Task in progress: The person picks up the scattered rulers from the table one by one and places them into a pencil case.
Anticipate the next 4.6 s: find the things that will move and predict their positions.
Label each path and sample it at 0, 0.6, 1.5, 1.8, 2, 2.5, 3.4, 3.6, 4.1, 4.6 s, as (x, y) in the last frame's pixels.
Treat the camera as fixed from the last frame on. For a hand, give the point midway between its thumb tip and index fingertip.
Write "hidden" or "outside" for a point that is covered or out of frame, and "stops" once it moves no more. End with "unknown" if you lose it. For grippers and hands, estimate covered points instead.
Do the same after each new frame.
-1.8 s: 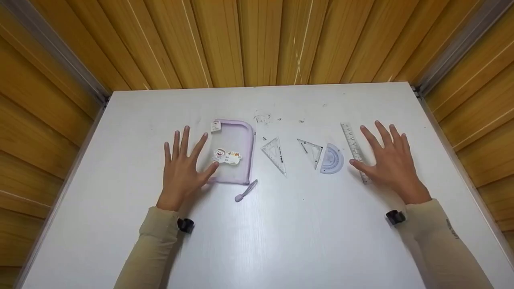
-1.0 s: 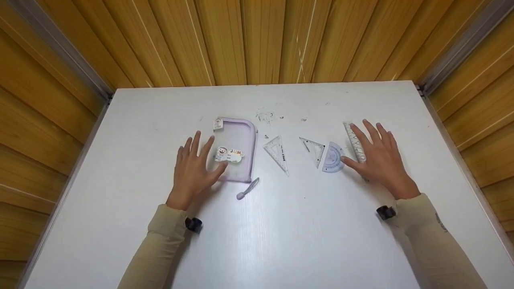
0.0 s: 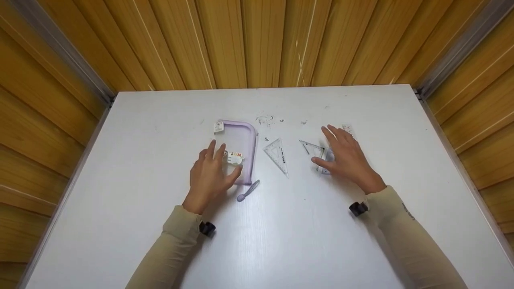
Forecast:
left hand: (236, 158) (243, 160) (249, 168) (250, 169) (251, 170) (251, 172) (250, 172) (250, 173) (248, 171) (246, 170)
right hand: (323, 146) (304, 147) (287, 151) (284, 153) (284, 159) (284, 160) (286, 154) (287, 154) (291, 152) (291, 149)

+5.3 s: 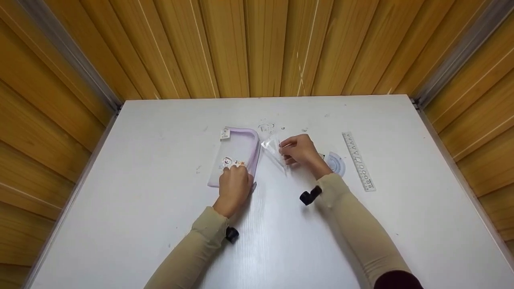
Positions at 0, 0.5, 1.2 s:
clear wide triangle ruler: (273, 151) (266, 151) (254, 150)
right hand: (285, 151) (275, 151) (263, 150)

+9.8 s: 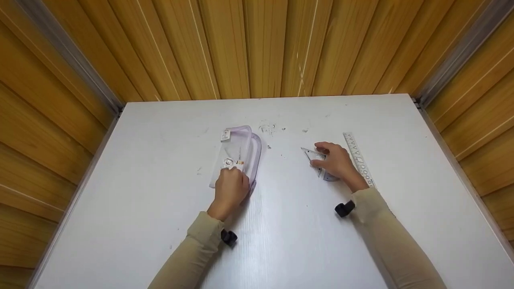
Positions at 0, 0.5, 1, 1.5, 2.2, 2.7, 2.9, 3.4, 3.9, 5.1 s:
right hand: (318, 156) (319, 157) (319, 156) (317, 155) (319, 155) (320, 155) (320, 155) (321, 154) (322, 151) (317, 145)

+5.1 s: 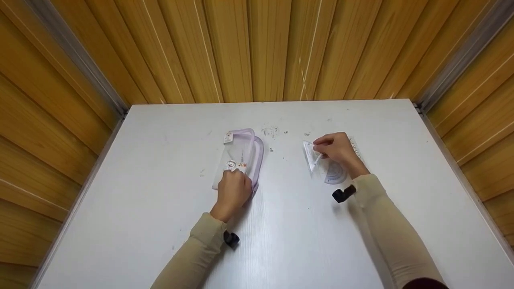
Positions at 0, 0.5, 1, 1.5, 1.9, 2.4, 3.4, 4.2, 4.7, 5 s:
clear narrow triangle ruler: (312, 156) (305, 153) (298, 151) (292, 151) (285, 151) (276, 149) (262, 149) (250, 151) (242, 150) (239, 151)
right hand: (319, 148) (313, 147) (306, 144) (300, 143) (293, 143) (285, 141) (269, 142) (257, 145) (255, 148) (252, 148)

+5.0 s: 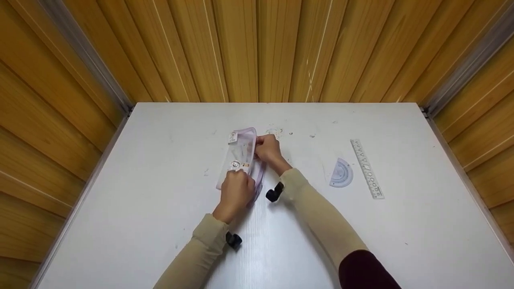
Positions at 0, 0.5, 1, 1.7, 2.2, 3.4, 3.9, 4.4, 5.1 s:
right hand: (257, 149) (256, 150) (255, 152) (250, 153) (250, 154) (257, 145) (259, 144) (265, 141) (273, 139)

